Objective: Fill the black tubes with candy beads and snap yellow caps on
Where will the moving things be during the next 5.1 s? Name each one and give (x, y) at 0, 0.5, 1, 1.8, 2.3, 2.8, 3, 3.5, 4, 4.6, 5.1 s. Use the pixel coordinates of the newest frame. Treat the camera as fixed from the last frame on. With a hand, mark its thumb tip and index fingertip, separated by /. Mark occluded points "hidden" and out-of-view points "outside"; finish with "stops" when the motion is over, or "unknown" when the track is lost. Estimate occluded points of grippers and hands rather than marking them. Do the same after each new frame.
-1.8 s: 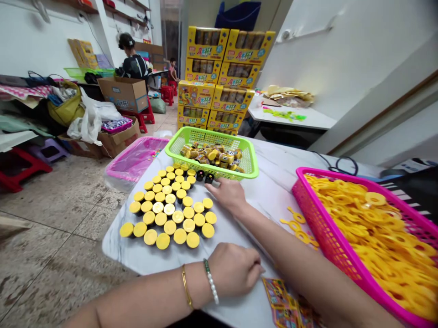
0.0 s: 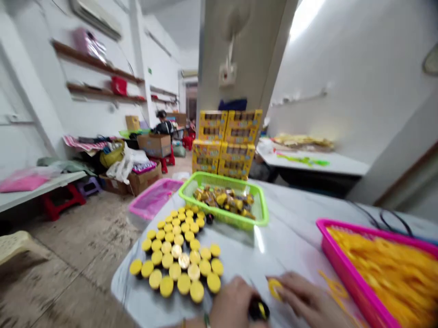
black candy tube: (259, 311) (263, 315) (264, 317) (263, 316) (269, 307) (258, 318) (259, 317) (264, 326) (261, 322) (260, 326) (226, 289)
yellow hinged ring cap: (276, 289) (269, 310) (266, 312) (266, 311) (273, 306) (272, 319) (270, 315) (267, 322) (266, 323) (263, 325) (228, 287)
left hand: outside/(261, 302) outside/(266, 316) outside/(265, 324) (273, 327)/outside (271, 315)/(268, 308) outside/(260, 321) outside/(260, 323) (270, 308)/(258, 322) outside/(268, 324) outside/(263, 321) outside
right hand: (274, 290)/(270, 299) (265, 311)/(261, 307) (262, 308)/(272, 315) (261, 310)/(274, 312) (266, 308)/(273, 309) (265, 317)/(269, 308) (261, 317)/(269, 310) (259, 323)/(269, 315) (270, 327)/(275, 323) (254, 320)/(260, 308) (229, 279)/(233, 284)

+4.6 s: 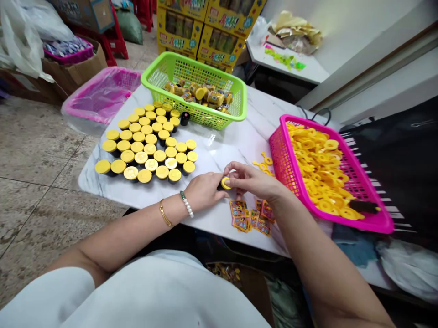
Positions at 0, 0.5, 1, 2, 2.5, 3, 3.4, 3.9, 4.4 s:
black candy tube: (223, 184) (201, 171) (200, 166) stops
black candy tube: (185, 118) (185, 118) (186, 119) (203, 193) (202, 195) stops
yellow hinged ring cap: (226, 183) (203, 169) (201, 165) stops
yellow hinged ring cap: hidden hidden hidden hidden hidden (231, 181) (211, 187) (204, 196) (205, 197)
yellow hinged ring cap: hidden hidden hidden hidden (263, 160) (229, 167) stops
left hand: (227, 193)/(224, 182) (204, 221)/(209, 213) (202, 221)/(208, 210) (201, 200)/(203, 191) (202, 203)/(202, 194) (203, 202)/(201, 195) (203, 204)/(205, 193) (201, 200)/(204, 195) (204, 201)/(205, 197)
right hand: (223, 182)/(225, 176) (205, 164)/(206, 166) (187, 122)/(184, 114) (261, 186)/(268, 183) (263, 163)/(263, 163) (228, 170)/(227, 167) (215, 190)/(212, 182) (206, 193)/(207, 192) (206, 189)/(210, 190)

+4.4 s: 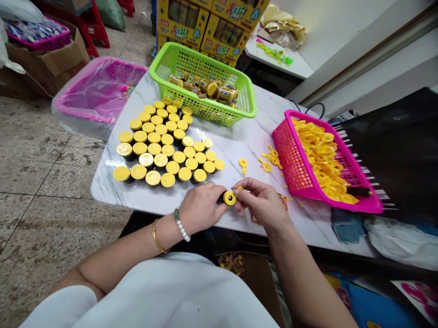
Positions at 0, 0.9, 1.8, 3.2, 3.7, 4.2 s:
left hand: (227, 202)/(226, 197) (227, 205)/(222, 200) (227, 204)/(222, 200) (228, 208)/(229, 204) (226, 206)/(223, 202) (218, 205)/(220, 185)
right hand: (232, 190)/(233, 191) (228, 194)/(232, 194) (229, 194)/(233, 195) (230, 200)/(223, 191) (226, 204)/(222, 193) (227, 188)/(224, 187)

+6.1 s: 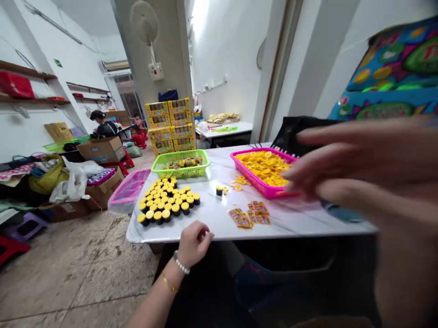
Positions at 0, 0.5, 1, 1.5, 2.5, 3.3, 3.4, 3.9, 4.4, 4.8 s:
black candy tube: (219, 190) (211, 195) (203, 200) stops
yellow hinged ring cap: (219, 188) (211, 192) (203, 197) stops
colourful printed label sleeve: (236, 215) (236, 215) (235, 218) (230, 217) (166, 268) (164, 250) (164, 249) (165, 251) stops
left hand: (211, 235)/(209, 237) (212, 281)/(212, 285) (210, 279)/(208, 285) (197, 254)/(200, 264) (162, 266)/(159, 268) (159, 252)/(159, 251) (159, 251)/(157, 248) (152, 252)/(156, 253) (155, 255)/(156, 253) (157, 257)/(160, 254)
right hand: (273, 175)/(270, 149) (213, 196)/(210, 191) (239, 217)/(237, 213) (228, 214)/(228, 218) (165, 260)/(168, 267) (161, 254)/(166, 254) (162, 252)/(166, 254) (167, 251)/(170, 256) (168, 255)/(170, 260) (168, 255)/(170, 260)

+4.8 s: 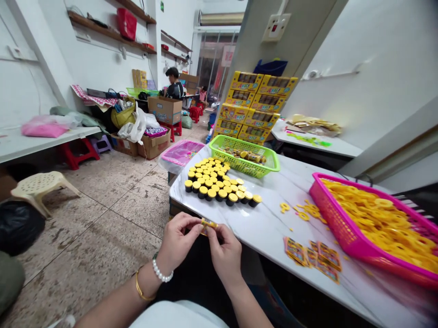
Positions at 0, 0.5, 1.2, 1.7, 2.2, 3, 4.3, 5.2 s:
black candy tube: (255, 200) (255, 200) (239, 207) (243, 205) (250, 203) (245, 213) (240, 203) (273, 162)
yellow hinged ring cap: (257, 198) (257, 198) (250, 207) (255, 206) (262, 206) (255, 216) (249, 205) (279, 167)
colourful printed label sleeve: (208, 226) (200, 226) (229, 205) (232, 205) (234, 205) (233, 209) (241, 203) (276, 156)
left hand: (202, 224)/(204, 223) (202, 223)/(196, 226) (231, 203)/(226, 203) (232, 201)/(228, 201) (230, 201)/(231, 201) (228, 202)/(228, 204) (251, 208)/(245, 200) (283, 142)/(273, 161)
right hand: (209, 228)/(207, 233) (223, 218)/(221, 216) (254, 209)/(248, 204) (252, 205)/(253, 204) (259, 206)/(261, 204) (248, 215)/(256, 213) (250, 207)/(250, 202) (284, 165)/(285, 159)

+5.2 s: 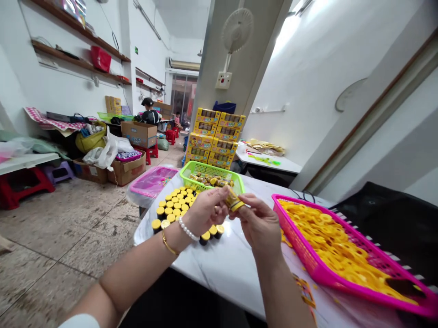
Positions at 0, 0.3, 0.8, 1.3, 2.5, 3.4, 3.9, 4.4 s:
black candy tube: (232, 200) (228, 200) (225, 200) (221, 200) (225, 205) (222, 204) (230, 224) hidden
yellow hinged ring cap: (237, 206) (231, 206) (227, 206) (224, 205) (228, 208) (224, 209) hidden hidden
colourful printed label sleeve: (231, 199) (227, 200) (224, 200) (221, 200) (225, 204) (221, 204) (230, 224) hidden
left hand: (233, 188)/(230, 203) (230, 190)/(227, 202) (222, 191)/(224, 204) (221, 191)/(223, 204) (223, 193)/(225, 209) (222, 195)/(225, 210) (219, 231)/(221, 236) (214, 254)/(215, 254)
right hand: (239, 207)/(240, 200) (232, 204)/(233, 197) (229, 208)/(231, 203) (227, 207)/(228, 200) (230, 206)/(229, 202) (227, 207)/(226, 202) (230, 214)/(231, 214) (252, 223)/(250, 220)

